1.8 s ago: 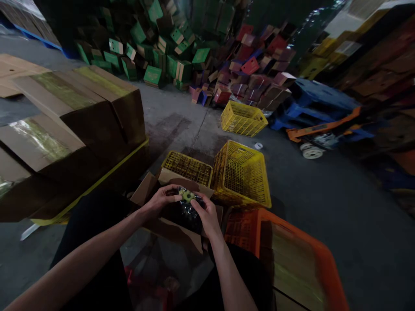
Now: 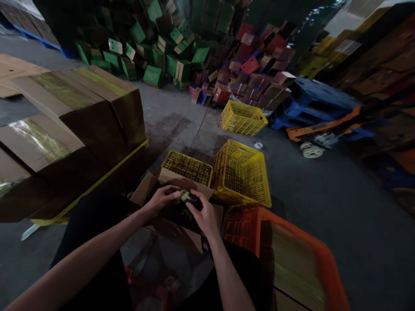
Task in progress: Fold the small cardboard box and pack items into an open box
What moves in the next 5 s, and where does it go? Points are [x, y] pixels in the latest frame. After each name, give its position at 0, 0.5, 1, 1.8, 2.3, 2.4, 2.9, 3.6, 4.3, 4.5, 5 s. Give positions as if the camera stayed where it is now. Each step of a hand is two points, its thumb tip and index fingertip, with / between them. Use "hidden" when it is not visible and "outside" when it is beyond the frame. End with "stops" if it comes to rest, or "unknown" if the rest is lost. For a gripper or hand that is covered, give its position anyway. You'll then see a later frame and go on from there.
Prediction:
left hand: [181, 193]/[181, 189] [182, 198]/[180, 179] [183, 196]/[184, 185] [180, 193]/[181, 195] [181, 193]/[182, 192] [182, 198]/[184, 192] [182, 197]/[183, 194] [178, 187]/[180, 191] [182, 199]/[185, 186] [183, 200]/[185, 189] [183, 201]/[185, 190]
right hand: [190, 202]/[191, 192] [193, 198]/[196, 189] [195, 199]/[196, 188] [198, 197]/[199, 191] [199, 196]/[200, 191] [198, 197]/[198, 192] [189, 202]/[193, 188] [190, 204]/[183, 200] [193, 198]/[194, 191] stops

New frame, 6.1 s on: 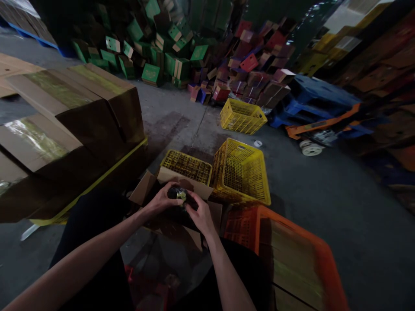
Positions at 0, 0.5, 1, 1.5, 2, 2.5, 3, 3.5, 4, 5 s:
left hand: [182, 200]/[181, 185] [183, 206]/[184, 187] [185, 203]/[185, 186] [182, 195]/[184, 190] [182, 197]/[181, 185] [176, 184]/[178, 183] [176, 186]/[172, 177] [178, 190]/[173, 176] [179, 192]/[176, 180] [182, 199]/[176, 177]
right hand: [186, 203]/[186, 190] [185, 202]/[185, 194] [191, 198]/[191, 193] [197, 194]/[196, 190] [195, 196]/[196, 189] [191, 205]/[187, 194] [193, 197]/[194, 186] [188, 199]/[189, 191] [192, 198]/[189, 195] [192, 198]/[191, 190]

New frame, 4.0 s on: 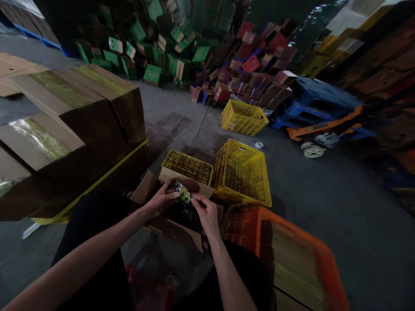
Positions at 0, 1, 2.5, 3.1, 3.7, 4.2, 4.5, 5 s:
dark plastic-wrapped packet with green label: [182, 193] [183, 194] [189, 200] [187, 200] [187, 199] [184, 198] stops
left hand: [180, 193]/[177, 180] [183, 200]/[177, 177] [184, 200]/[187, 193] [181, 191]/[184, 192] [183, 198]/[184, 190] [184, 200]/[184, 188] stops
right hand: [193, 198]/[190, 196] [193, 199]/[192, 191] [199, 195]/[198, 191] [197, 196]/[198, 189] [194, 197]/[195, 189] [191, 200]/[190, 196] [192, 200]/[191, 200] [192, 198]/[192, 192]

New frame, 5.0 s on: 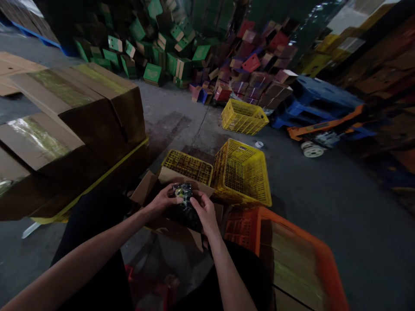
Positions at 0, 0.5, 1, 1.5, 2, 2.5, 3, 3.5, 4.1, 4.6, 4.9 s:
dark plastic-wrapped packet with green label: [184, 195] [185, 198] [186, 198] [187, 197] [188, 198] [188, 198] [188, 198] [186, 202] stops
left hand: [184, 199]/[184, 185] [185, 205]/[186, 188] [186, 205]/[188, 191] [186, 203]/[188, 195] [185, 200]/[190, 195] [184, 195]/[190, 195] [184, 197]/[188, 193] [186, 208]/[189, 197] [186, 209]/[188, 194] [186, 205]/[187, 196] [186, 204]/[186, 196]
right hand: [192, 198]/[192, 191] [192, 199]/[191, 194] [193, 199]/[192, 196] [194, 197]/[193, 195] [197, 195]/[194, 194] [197, 196]/[195, 194] [201, 193]/[198, 191] [193, 198]/[192, 192] [199, 195]/[197, 196] stops

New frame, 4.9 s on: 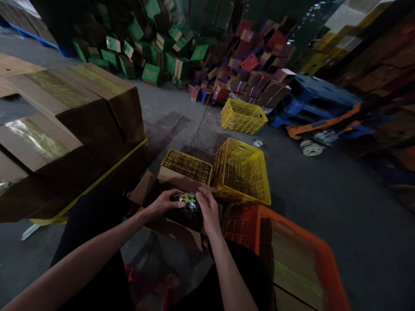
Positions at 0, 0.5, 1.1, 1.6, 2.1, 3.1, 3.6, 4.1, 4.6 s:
left hand: [185, 203]/[185, 195] [185, 203]/[186, 193] [183, 195]/[188, 194] [182, 192]/[183, 201] [185, 201]/[188, 195] [184, 196]/[185, 198] [180, 190]/[182, 196] [182, 195]/[181, 184] [180, 189]/[178, 183]
right hand: [198, 193]/[198, 188] [196, 195]/[198, 187] [201, 193]/[199, 194] [201, 193]/[199, 190] [200, 194]/[199, 191] [198, 193]/[197, 188] [191, 197]/[189, 192] [195, 195]/[192, 194] [189, 201]/[192, 186]

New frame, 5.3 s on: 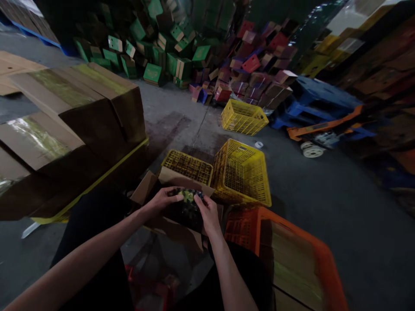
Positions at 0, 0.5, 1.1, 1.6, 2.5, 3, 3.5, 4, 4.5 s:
left hand: [184, 196]/[186, 191] [181, 190]/[183, 189] [180, 188]/[180, 196] [180, 187]/[180, 194] [182, 193]/[184, 197] [183, 193]/[184, 195] [180, 188]/[181, 192] [176, 183]/[181, 193] [183, 197]/[183, 193]
right hand: [197, 195]/[193, 196] [195, 196]/[191, 195] [196, 196]/[191, 193] [195, 195]/[197, 186] [197, 196]/[192, 193] [197, 196]/[196, 191] [193, 196]/[190, 194] stops

